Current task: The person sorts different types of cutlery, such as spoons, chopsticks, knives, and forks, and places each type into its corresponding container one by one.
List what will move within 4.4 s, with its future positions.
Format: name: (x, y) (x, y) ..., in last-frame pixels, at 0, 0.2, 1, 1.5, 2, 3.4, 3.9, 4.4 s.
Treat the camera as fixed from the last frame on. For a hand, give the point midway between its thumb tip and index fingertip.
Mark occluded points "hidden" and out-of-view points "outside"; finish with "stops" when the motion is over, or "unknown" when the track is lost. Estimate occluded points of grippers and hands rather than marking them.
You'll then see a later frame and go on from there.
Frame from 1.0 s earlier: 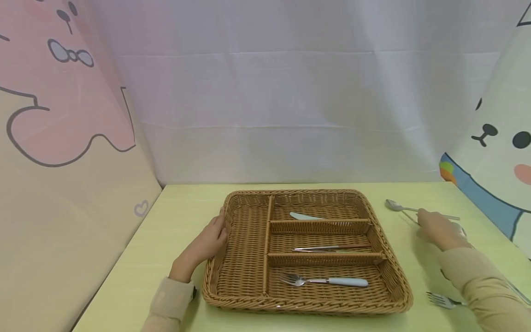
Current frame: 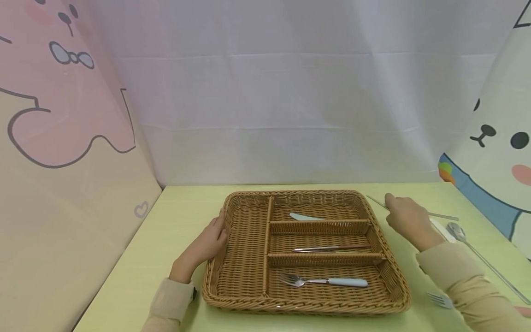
metal chopstick with brown handle: (402, 215) (393, 213) (356, 217) (337, 225) hidden (327, 246) stops
right hand: (392, 213) (384, 212) (337, 214) (320, 226) unknown

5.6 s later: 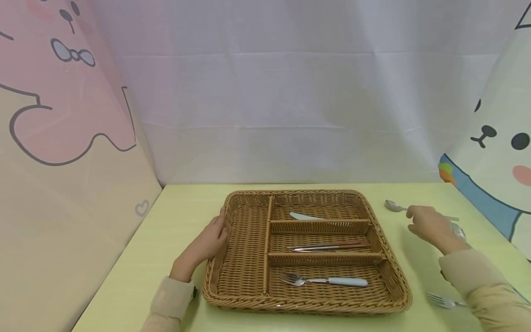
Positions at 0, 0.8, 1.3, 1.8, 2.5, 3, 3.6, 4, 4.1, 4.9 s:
metal chopstick with green handle: hidden hidden hidden (441, 242) (415, 224) (388, 217) (355, 219) (339, 225) (336, 227) (327, 240)

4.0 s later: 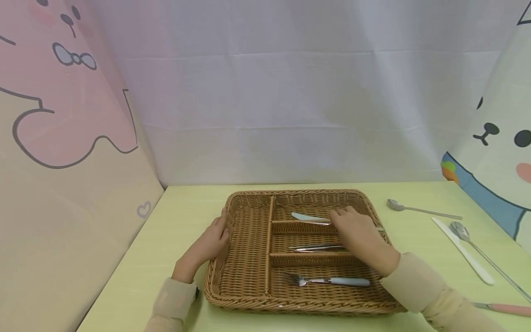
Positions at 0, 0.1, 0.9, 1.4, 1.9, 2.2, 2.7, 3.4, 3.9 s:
metal chopstick with green handle: (341, 225) (337, 227) (329, 240) (327, 244) stops
right hand: (337, 226) (333, 228) (322, 237) (322, 240) (322, 240) (322, 240) (323, 234) (351, 215) (384, 210)

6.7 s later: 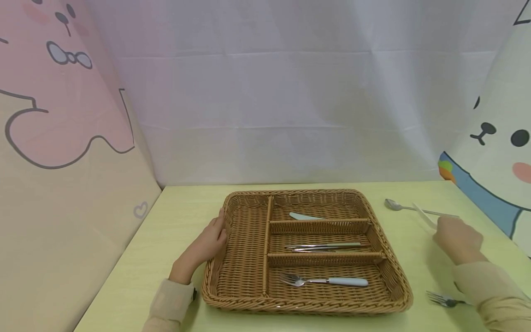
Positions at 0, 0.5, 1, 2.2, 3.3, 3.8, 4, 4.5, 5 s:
white knife: (444, 232) (421, 218) (396, 212) (339, 207) (325, 214) (325, 219) hidden hidden hidden
right hand: (443, 236) (419, 227) (392, 213) (338, 209) (322, 214) (321, 212) (323, 213) (339, 204) (367, 203)

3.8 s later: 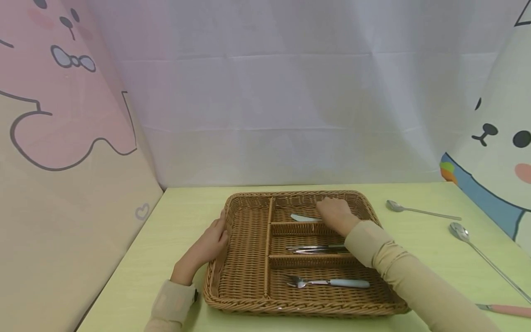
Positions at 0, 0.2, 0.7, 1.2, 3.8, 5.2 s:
right hand: (323, 214) (325, 214) (340, 205) (368, 204) unknown

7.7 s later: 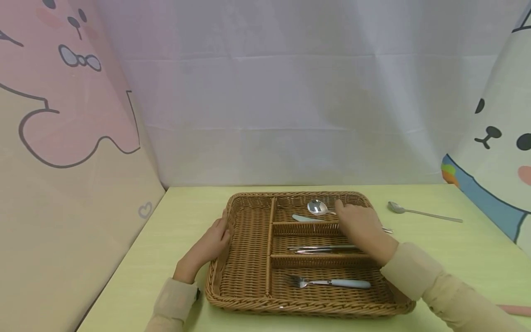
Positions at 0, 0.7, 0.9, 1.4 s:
large long-handled metal spoon: (349, 219) (320, 226) (314, 228) (297, 232)
right hand: (341, 213) (305, 218) (298, 220) (279, 217)

